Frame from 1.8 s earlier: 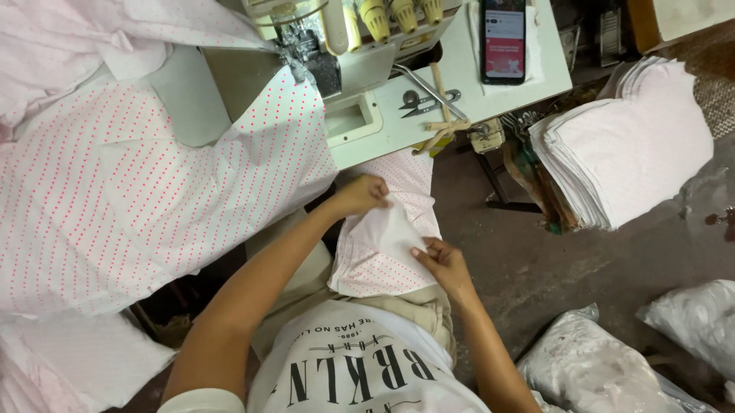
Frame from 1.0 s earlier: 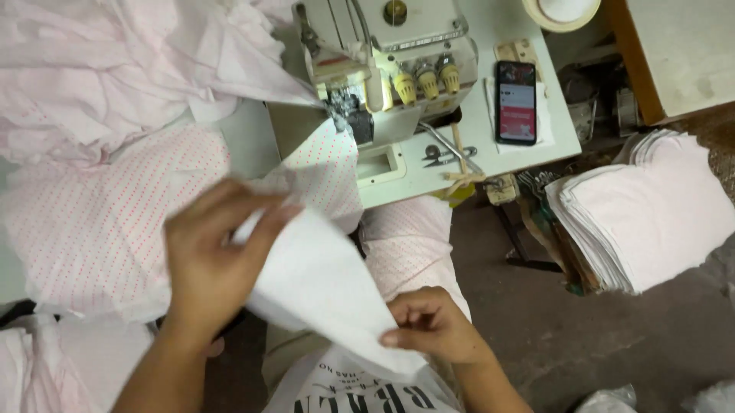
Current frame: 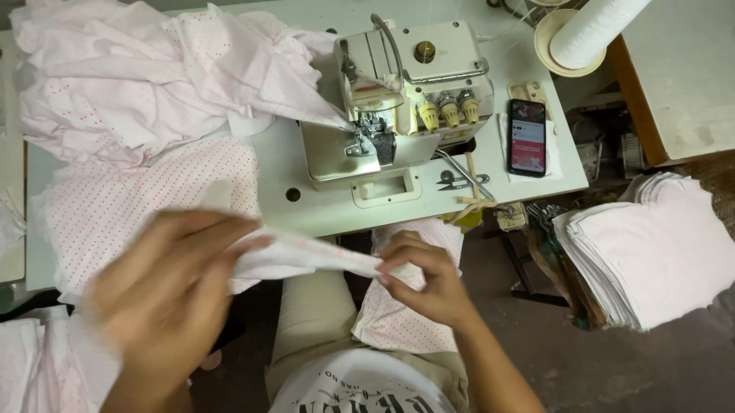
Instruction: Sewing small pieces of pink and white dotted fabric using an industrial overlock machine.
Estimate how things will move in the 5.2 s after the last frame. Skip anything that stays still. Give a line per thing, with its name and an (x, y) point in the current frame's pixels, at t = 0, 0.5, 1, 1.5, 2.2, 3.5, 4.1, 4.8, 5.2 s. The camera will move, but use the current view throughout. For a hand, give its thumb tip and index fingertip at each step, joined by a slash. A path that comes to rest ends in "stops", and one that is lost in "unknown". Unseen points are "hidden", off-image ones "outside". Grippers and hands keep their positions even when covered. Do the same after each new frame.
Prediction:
pink-dotted white fabric piece: (293, 259) (328, 254) (312, 272) (273, 203) (278, 201) (279, 173) (265, 141) (262, 48) (269, 70)
pink-dotted white fabric piece: (293, 244) (326, 229) (323, 254) hidden hidden hidden hidden hidden hidden
left hand: (231, 235)/(252, 228) (248, 219)/(242, 214) (185, 197)/(181, 206) (345, 152)/(339, 142) (348, 178)/(353, 165) (355, 180)/(338, 143) (325, 107)/(298, 84) (227, 36)/(215, 29) (239, 138)/(228, 110)
right hand: (379, 280)/(377, 271) (419, 256)/(423, 240) (399, 318)/(412, 291) (351, 207)/(356, 194) (353, 207)/(352, 204) (368, 214)/(368, 218) (366, 165)/(371, 188) (420, 225)/(425, 248) (394, 236)/(403, 258)

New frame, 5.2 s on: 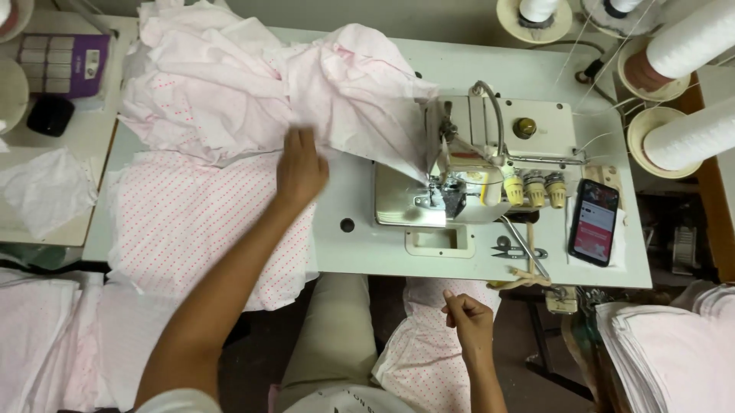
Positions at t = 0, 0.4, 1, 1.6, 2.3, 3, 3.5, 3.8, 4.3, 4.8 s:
pink-dotted white fabric piece: (207, 229) (207, 229) (210, 232) (255, 246) (330, 253) stops
pink-dotted white fabric piece: (431, 338) (431, 338) (431, 338) (431, 338) (431, 338) (444, 350) (444, 352) (456, 348) (494, 385) (364, 290)
left hand: (315, 159)/(313, 132) (302, 187)/(302, 192) (300, 185)/(300, 187) (346, 191)/(348, 194) (421, 248)/(427, 228) (404, 378)/(406, 374) (442, 339)/(442, 332) (481, 321)/(481, 313) (398, 340)/(409, 338) (443, 206)/(429, 200)
right hand: (446, 293)/(452, 319) (384, 273)/(390, 295) (284, 248)/(310, 208) (332, 287)/(330, 284) (461, 314)/(459, 305) (458, 367)/(454, 350) (461, 373)/(471, 356) (471, 367)/(477, 353) outside (426, 297)/(427, 297)

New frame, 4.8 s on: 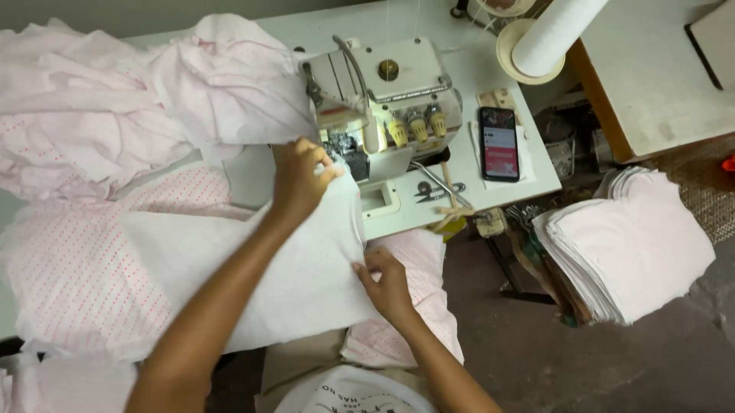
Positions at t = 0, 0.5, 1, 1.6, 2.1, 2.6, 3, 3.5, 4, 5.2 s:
pink-dotted white fabric piece: (138, 264) (204, 247) (232, 264) hidden hidden hidden hidden hidden hidden hidden
pink-dotted white fabric piece: (287, 275) (284, 254) (255, 305) (294, 239) (295, 230) (312, 211) (246, 191) (238, 159) (240, 175) (230, 98)
pink-dotted white fabric piece: hidden hidden (116, 246) (116, 246) (116, 246) (116, 246) (116, 246) (116, 246) (116, 246) (110, 269)
left hand: (341, 171)/(325, 169) (318, 182)/(315, 182) (113, 267)/(114, 275) (318, 163)/(314, 165) (345, 181)/(342, 166) (305, 237)/(275, 213) (331, 185)/(312, 151) (292, 115)/(268, 87) (250, 203)/(295, 208) (203, 207)/(206, 201)
right hand: (356, 263)/(358, 263) (347, 253)/(344, 249) (351, 301)/(360, 298) (347, 222)/(359, 205) (372, 210)/(374, 206) (345, 201)/(345, 202) (350, 226)/(349, 229) (341, 180)/(347, 201) (392, 235)/(401, 259) (210, 257)/(216, 217)

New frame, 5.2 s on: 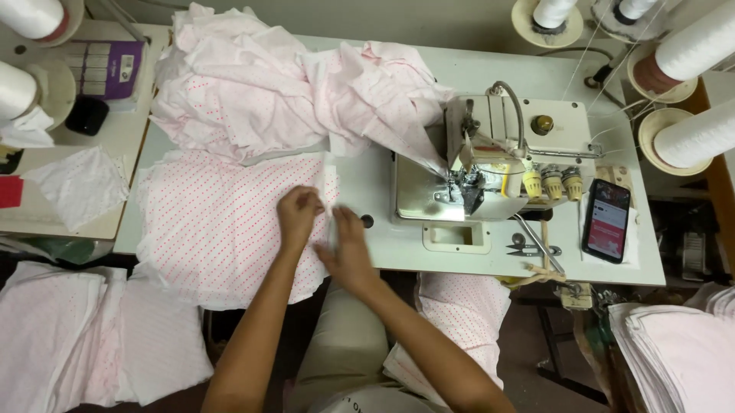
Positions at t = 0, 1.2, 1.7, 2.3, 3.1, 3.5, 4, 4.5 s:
pink-dotted white fabric piece: (235, 227) (354, 249) (359, 248) (359, 248) (359, 248) (305, 242) (378, 282) hidden
pink-dotted white fabric piece: (457, 327) (457, 327) (462, 342) (554, 327) (394, 270) (399, 265) (436, 339) (402, 258)
left hand: (315, 196)/(319, 191) (447, 222)/(445, 186) (411, 370)/(423, 358) (469, 299)/(478, 296) (453, 211)/(443, 195) (438, 214)/(431, 213) (292, 255)/(287, 250) (419, 177)/(432, 182)
right hand: (319, 245)/(334, 210) (441, 310)/(441, 304) (480, 368)/(475, 354) (584, 378)/(585, 362) (443, 278)/(445, 275) (429, 289)/(428, 289) (491, 355)/(500, 358) (459, 299)/(470, 281)

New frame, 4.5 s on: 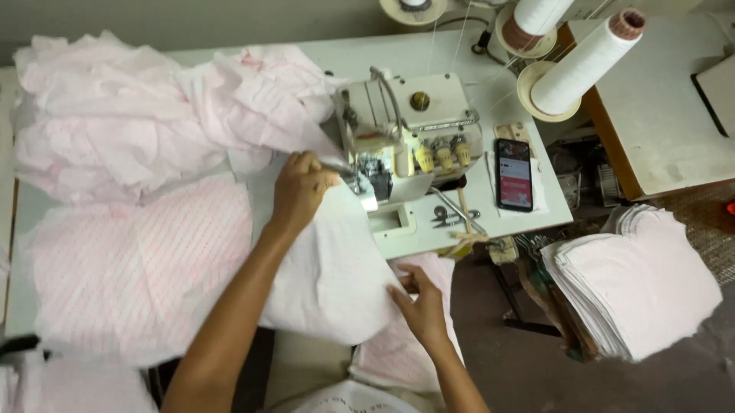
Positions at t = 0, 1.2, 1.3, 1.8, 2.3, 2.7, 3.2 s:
pink-dotted white fabric piece: (322, 264) (336, 231) (320, 233) (281, 206) (262, 193) (276, 180) (259, 107)
left hand: (322, 180)/(336, 182) (328, 253)/(303, 235) (282, 247)/(270, 228) (346, 179)/(333, 153) (303, 147)/(285, 135) (265, 209)/(267, 190) (218, 132)/(215, 134)
right hand: (390, 287)/(398, 267) (367, 225)/(367, 225) (366, 231)/(367, 230) (367, 227)/(366, 236) (371, 213)/(377, 238) (397, 253)/(407, 278) (386, 270)/(397, 295)

